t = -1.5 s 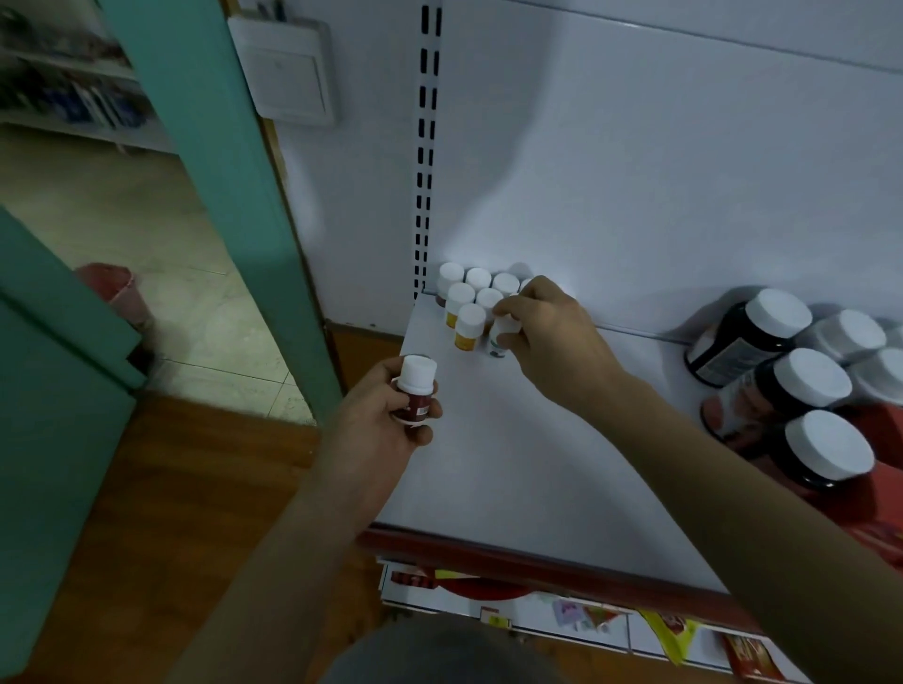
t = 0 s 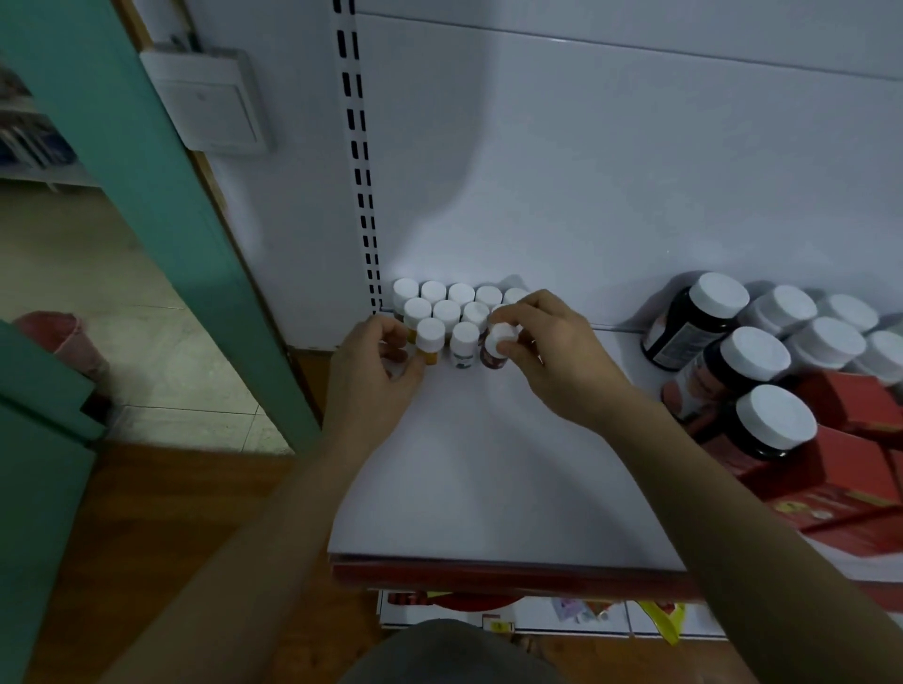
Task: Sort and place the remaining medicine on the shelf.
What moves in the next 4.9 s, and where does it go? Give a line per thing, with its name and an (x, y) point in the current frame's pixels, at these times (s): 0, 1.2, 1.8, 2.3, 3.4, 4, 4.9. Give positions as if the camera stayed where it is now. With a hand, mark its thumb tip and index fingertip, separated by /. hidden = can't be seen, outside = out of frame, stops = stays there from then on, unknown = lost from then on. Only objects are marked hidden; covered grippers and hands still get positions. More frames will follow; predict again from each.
large dark bottle with red label: (755, 430) (755, 430) (789, 436) outside outside outside outside
large dark bottle with white and orange label: (724, 372) (724, 372) (724, 372) (821, 379) outside outside outside
left hand: (425, 354)/(408, 339) (440, 354)/(419, 343) (664, 401)/(670, 354) (889, 420)/(808, 351) outside outside outside
right hand: (507, 342)/(493, 319) (485, 361)/(509, 330) (769, 409)/(794, 364) outside outside outside outside

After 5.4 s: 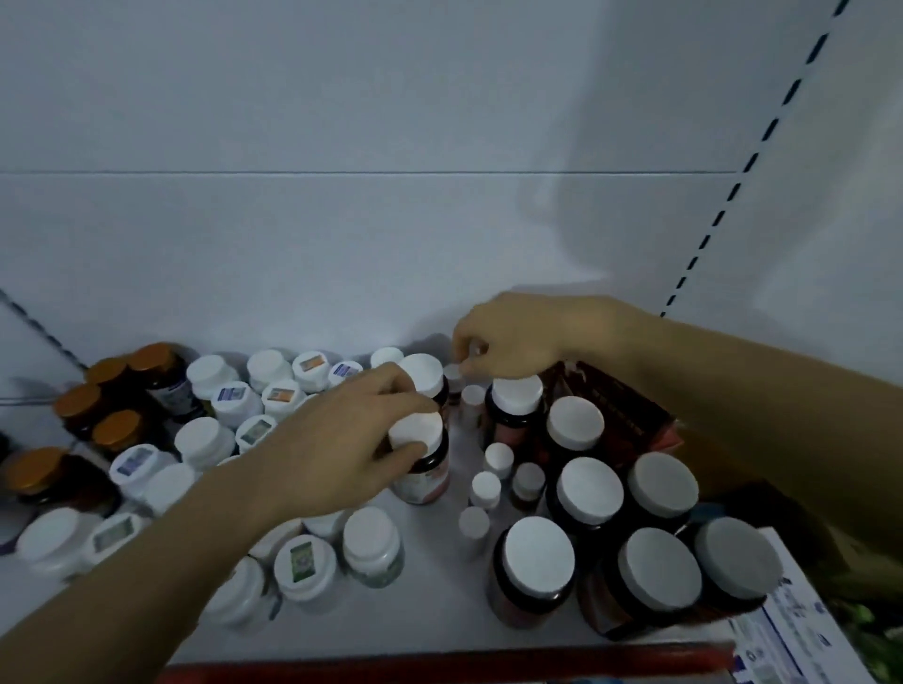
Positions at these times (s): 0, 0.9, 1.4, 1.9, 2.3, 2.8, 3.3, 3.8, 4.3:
small white bottle with yellow label: (473, 405) (584, 330) (419, 408) outside hidden hidden outside outside outside
small white bottle with maroon label: (453, 381) (361, 391) (274, 400) outside hidden hidden hidden outside outside
left hand: (427, 444)/(445, 408) (463, 373)/(465, 375) (264, 389)/(288, 373) outside unknown
right hand: (458, 369)/(469, 365) (584, 327)/(564, 318) (449, 357)/(440, 373) outside unknown

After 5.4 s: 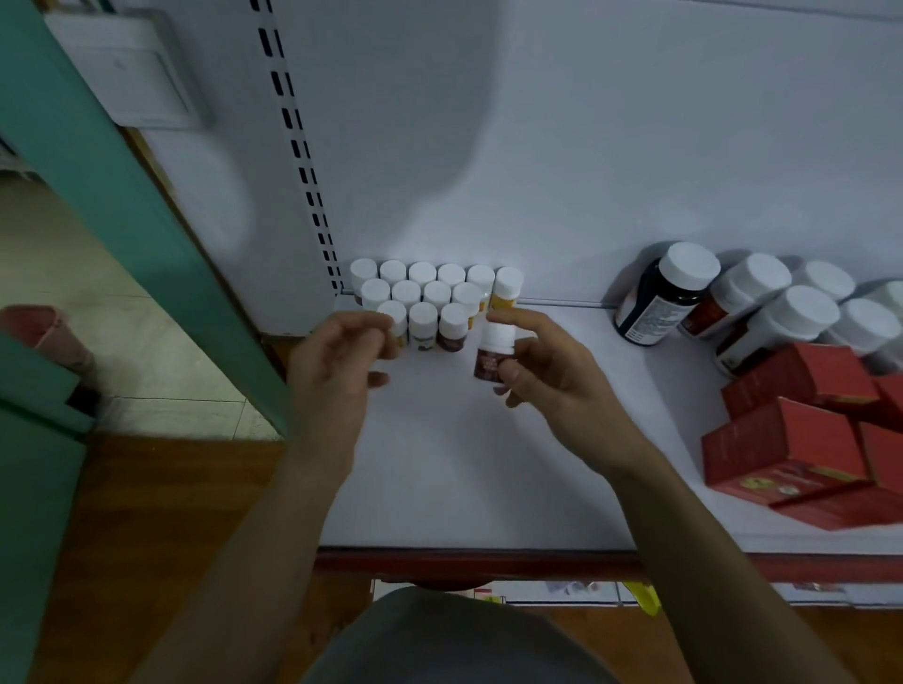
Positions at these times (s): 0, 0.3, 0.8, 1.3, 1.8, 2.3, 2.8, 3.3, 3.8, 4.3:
large dark bottle with white and pink label: (666, 293) (666, 293) (666, 293) (666, 293) (666, 293) (666, 293) (660, 319) outside outside outside
small white bottle with maroon label: (494, 351) (513, 326) (499, 311) (492, 309) (494, 308) (494, 308) (494, 308) hidden hidden hidden
red medicine box with cartoon: (780, 453) (780, 453) (780, 453) (780, 453) (780, 453) (780, 453) (765, 424) outside outside outside
left hand: (377, 334)/(394, 323) (367, 313)/(366, 301) (391, 329)/(372, 309) (400, 341)/(376, 314) (402, 341)/(370, 309) (640, 344)/(616, 279) (703, 355)/(658, 293) outside outside outside
right hand: (505, 366)/(493, 319) (517, 341)/(517, 303) (510, 325)/(500, 297) (508, 326)/(495, 292) (531, 370)/(544, 322) (817, 308)/(841, 273) (791, 449)/(772, 359) outside outside outside

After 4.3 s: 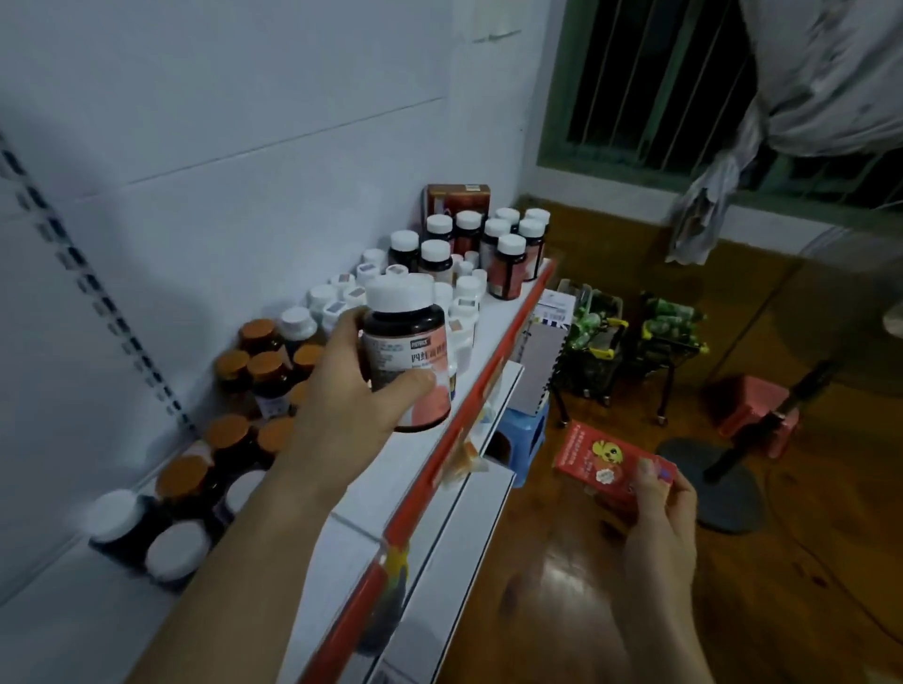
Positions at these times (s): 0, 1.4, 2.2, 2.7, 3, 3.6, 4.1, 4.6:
large dark bottle with white and pink label: (406, 351) (416, 236) (419, 226) (419, 226) (419, 226) (419, 226) hidden hidden
red medicine box with cartoon: (615, 467) (439, 166) (422, 209) (428, 214) (428, 214) (428, 214) hidden hidden
small white bottle with green label: hidden (479, 282) (479, 282) (475, 277) (473, 274) (465, 263) outside hidden
small white bottle with maroon label: hidden (471, 264) (471, 264) (471, 264) (476, 254) (491, 229) (438, 549) hidden
left hand: (430, 374)/(412, 319) (412, 246)/(405, 214) (427, 242)/(409, 230) (484, 274)/(481, 263) (485, 254)/(489, 232) (468, 248)/(468, 250) outside unknown
right hand: (649, 460)/(652, 454) (433, 169)/(431, 149) (411, 212)/(428, 197) (470, 244)/(467, 248) (471, 265)/(474, 255) (497, 234)/(487, 221) (442, 540)/(417, 534) unknown

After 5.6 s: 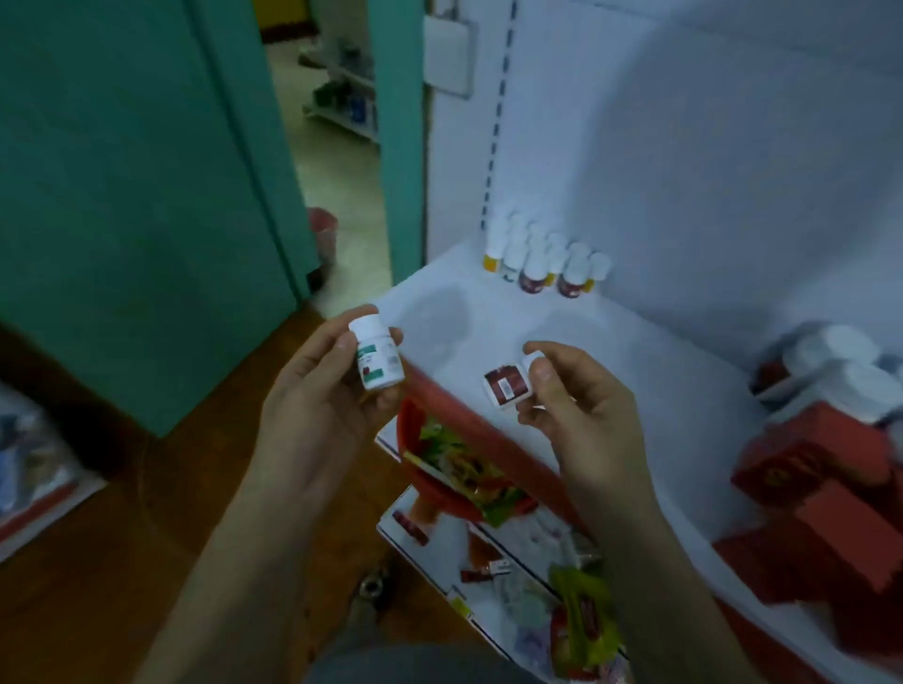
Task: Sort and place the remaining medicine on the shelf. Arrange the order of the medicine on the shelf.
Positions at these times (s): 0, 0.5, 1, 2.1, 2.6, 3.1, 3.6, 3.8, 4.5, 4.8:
small white bottle with green label: (375, 353) (452, 279) (461, 286) (457, 286) (457, 286) (466, 270) (494, 266) stops
small white bottle with maroon label: (514, 381) (560, 290) (555, 283) stops
red medicine box with cartoon: hidden (817, 590) (817, 590) (817, 590) (817, 590) (817, 590) (817, 590) (817, 590) (817, 590) (805, 554)
left hand: (355, 343)/(377, 320) (452, 273)/(466, 257) (456, 283)/(472, 265) (453, 283)/(469, 264) (452, 284)/(468, 264) (459, 268)/(467, 240) (447, 286)/(456, 275) (446, 288)/(455, 277) (485, 291)/(501, 278) (747, 468)/(815, 394)
right hand: (538, 360)/(525, 350) (559, 288)/(579, 287) (560, 288)/(567, 280) (557, 289)/(560, 281) (554, 283)/(560, 277) (462, 264)/(468, 255) (486, 268)/(497, 247) (489, 263)/(503, 240) (641, 344)/(667, 340) (782, 498)/outside

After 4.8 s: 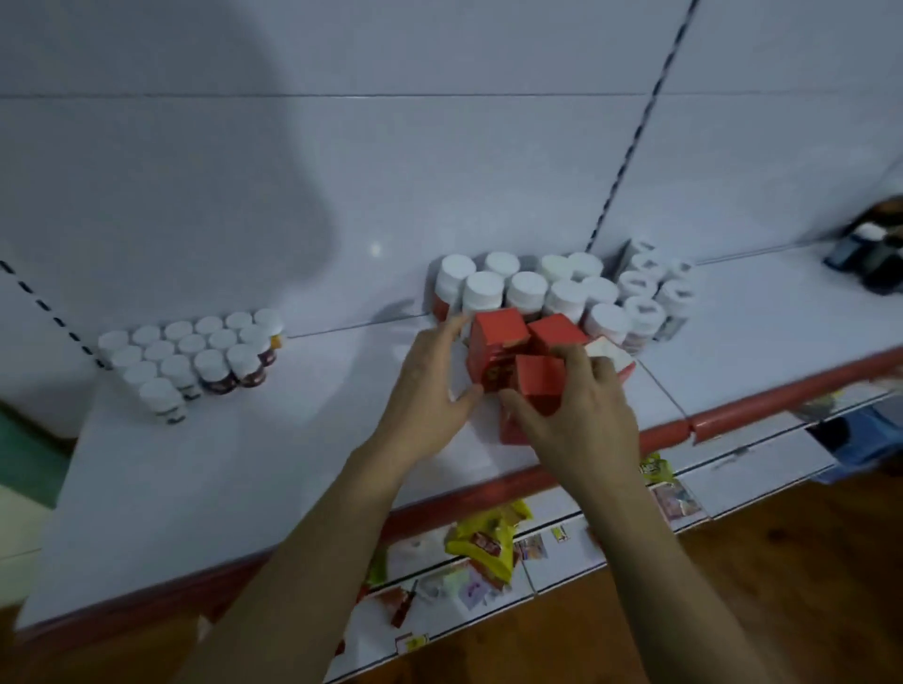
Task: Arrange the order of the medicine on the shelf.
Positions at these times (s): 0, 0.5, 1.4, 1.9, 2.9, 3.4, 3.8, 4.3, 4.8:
red medicine box with cartoon: (497, 346) (526, 339) outside outside outside outside outside outside hidden
red medicine box with cartoon: (533, 395) (716, 355) outside outside outside outside outside hidden hidden
left hand: (479, 387)/(470, 316) (543, 343)/(520, 315) outside outside outside outside outside outside outside
right hand: (506, 391)/(554, 350) (816, 354)/(829, 327) outside outside outside outside outside outside outside

